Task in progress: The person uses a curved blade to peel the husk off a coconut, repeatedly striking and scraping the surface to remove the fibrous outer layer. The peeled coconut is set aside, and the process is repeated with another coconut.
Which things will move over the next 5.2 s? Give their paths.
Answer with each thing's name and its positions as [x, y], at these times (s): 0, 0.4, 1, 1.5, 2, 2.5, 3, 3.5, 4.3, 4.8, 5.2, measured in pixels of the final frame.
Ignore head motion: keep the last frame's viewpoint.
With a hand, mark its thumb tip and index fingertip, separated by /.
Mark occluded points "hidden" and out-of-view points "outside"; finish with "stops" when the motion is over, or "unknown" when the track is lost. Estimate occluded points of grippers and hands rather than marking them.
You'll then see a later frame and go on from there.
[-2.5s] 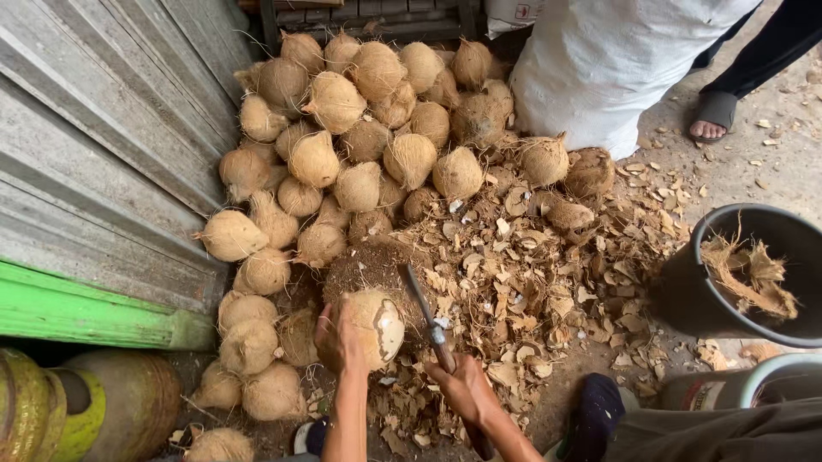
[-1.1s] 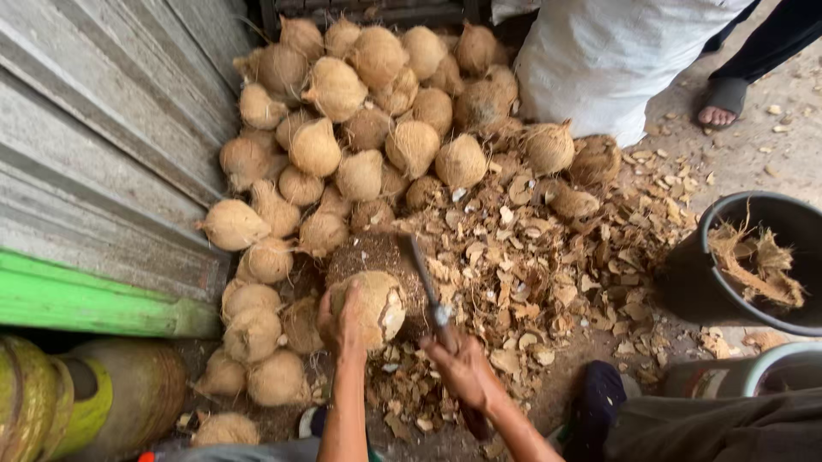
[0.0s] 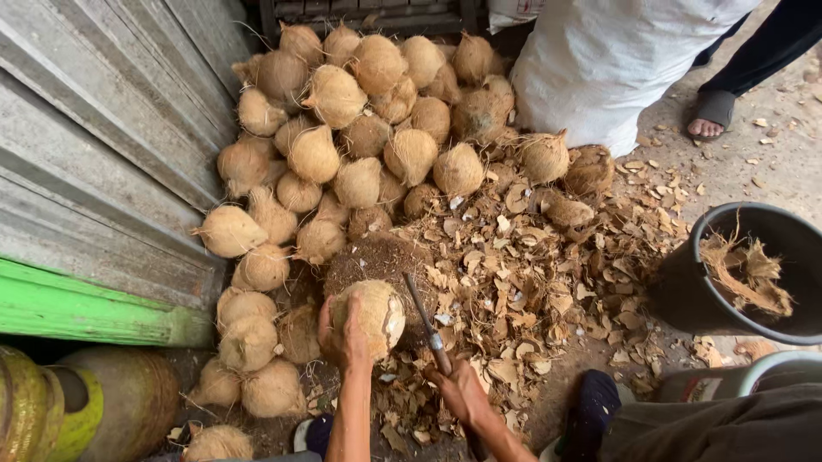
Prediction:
partly shelled coconut: [367, 320] [369, 311] [367, 302] [366, 307] [370, 319] [367, 300] [363, 304] [362, 304] [361, 317] stops
machete with wooden handle: [435, 343] [427, 337] [431, 326] [432, 329] [428, 338] [434, 318] [416, 339] [423, 334] [419, 352] [427, 339] [418, 343]
right hand: [425, 355]/[436, 371] [423, 364]/[434, 379] [424, 360]/[432, 362] [418, 343]/[438, 366] [413, 349]/[420, 366] [428, 360]/[444, 372] [426, 356]/[420, 366] [419, 352]/[426, 370] [415, 354]/[424, 369] [412, 353]/[437, 370] [410, 361]/[427, 380]

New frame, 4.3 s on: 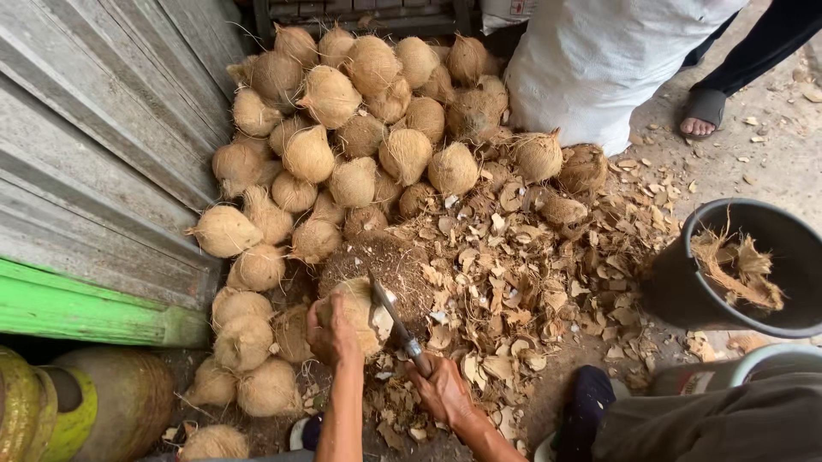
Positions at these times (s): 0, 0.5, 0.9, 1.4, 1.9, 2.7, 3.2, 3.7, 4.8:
machete with wooden handle: [412, 348] [420, 334] [411, 338] [419, 342] [422, 324] [410, 325] [413, 328] [421, 315] [410, 321]
left hand: [330, 283]/[318, 286] [341, 281]/[321, 282] [337, 288]/[324, 286] [347, 290]/[315, 300] [350, 301]/[322, 287] [345, 280]/[327, 279] stops
right hand: [409, 350]/[418, 365] [406, 348]/[430, 364] [404, 357]/[420, 374] [413, 354]/[417, 332] [419, 354]/[426, 368] [407, 347]/[423, 362] [410, 349]/[415, 344] [421, 351]/[433, 366] [396, 353]/[411, 368]

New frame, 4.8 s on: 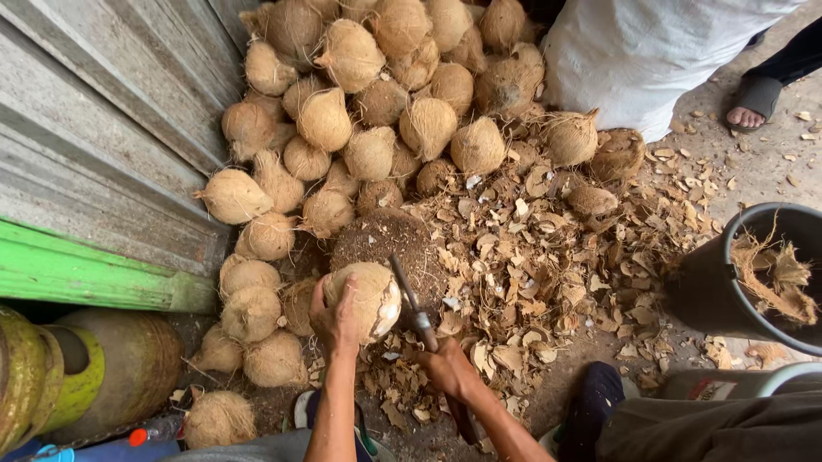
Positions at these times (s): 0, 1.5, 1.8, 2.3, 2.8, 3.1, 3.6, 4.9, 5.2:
machete with wooden handle: [421, 321] [419, 335] [425, 335] [420, 341] [411, 349] [424, 326] [432, 334] [442, 321] [431, 327]
left hand: [349, 277]/[333, 277] [334, 290]/[336, 288] [337, 301]/[333, 301] [327, 296]/[331, 291] [335, 295]/[331, 296] [333, 292]/[316, 293] [344, 294]/[338, 280] [357, 274]/[357, 273] [361, 279]/[351, 275]
right hand: [406, 354]/[422, 369] [414, 350]/[433, 367] [413, 352]/[421, 366] [415, 365]/[420, 375] [414, 360]/[422, 374] [415, 355]/[436, 370] [427, 364]/[434, 368] [429, 345]/[437, 351] [428, 345]/[434, 361]

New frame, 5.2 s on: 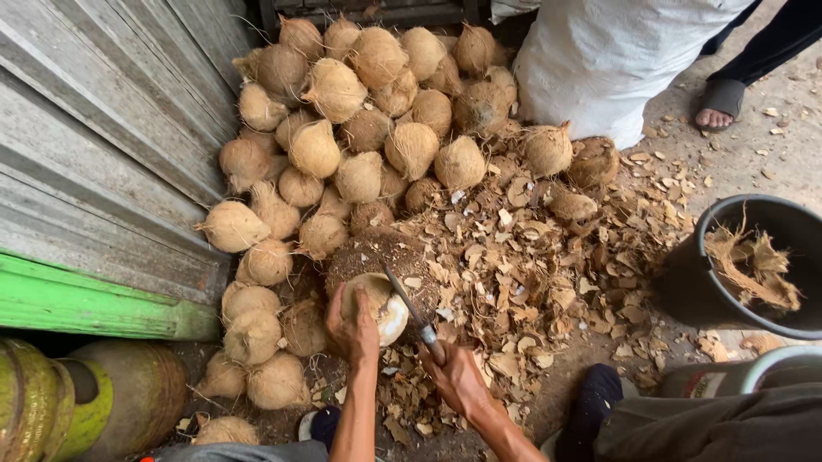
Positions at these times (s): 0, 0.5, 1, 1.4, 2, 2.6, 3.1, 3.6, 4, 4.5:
partly shelled coconut: [371, 309] [370, 328] [368, 317] [367, 303] [370, 302] [364, 318] [356, 309] [359, 327] [365, 311] [363, 325]
machete with wooden handle: [428, 334] [438, 343] [434, 339] [430, 328] [449, 308] [428, 337] [429, 315] [425, 341] [427, 333] [449, 320]
left hand: [357, 290]/[348, 287] [359, 304]/[336, 296] [356, 286]/[336, 286] [338, 314]/[334, 283] [353, 303]/[341, 287] [344, 293]/[334, 291] [332, 306]/[332, 305] [330, 312]/[328, 311] [340, 300]/[334, 296] [343, 301]/[338, 298]
right hand: [426, 352]/[432, 367] [426, 350]/[440, 332] [427, 358]/[436, 357] [419, 349]/[431, 364] [428, 339]/[445, 365] [420, 351]/[427, 339] [420, 343]/[434, 363] [423, 373]/[433, 385] [414, 344]/[422, 363] [432, 344]/[447, 364]

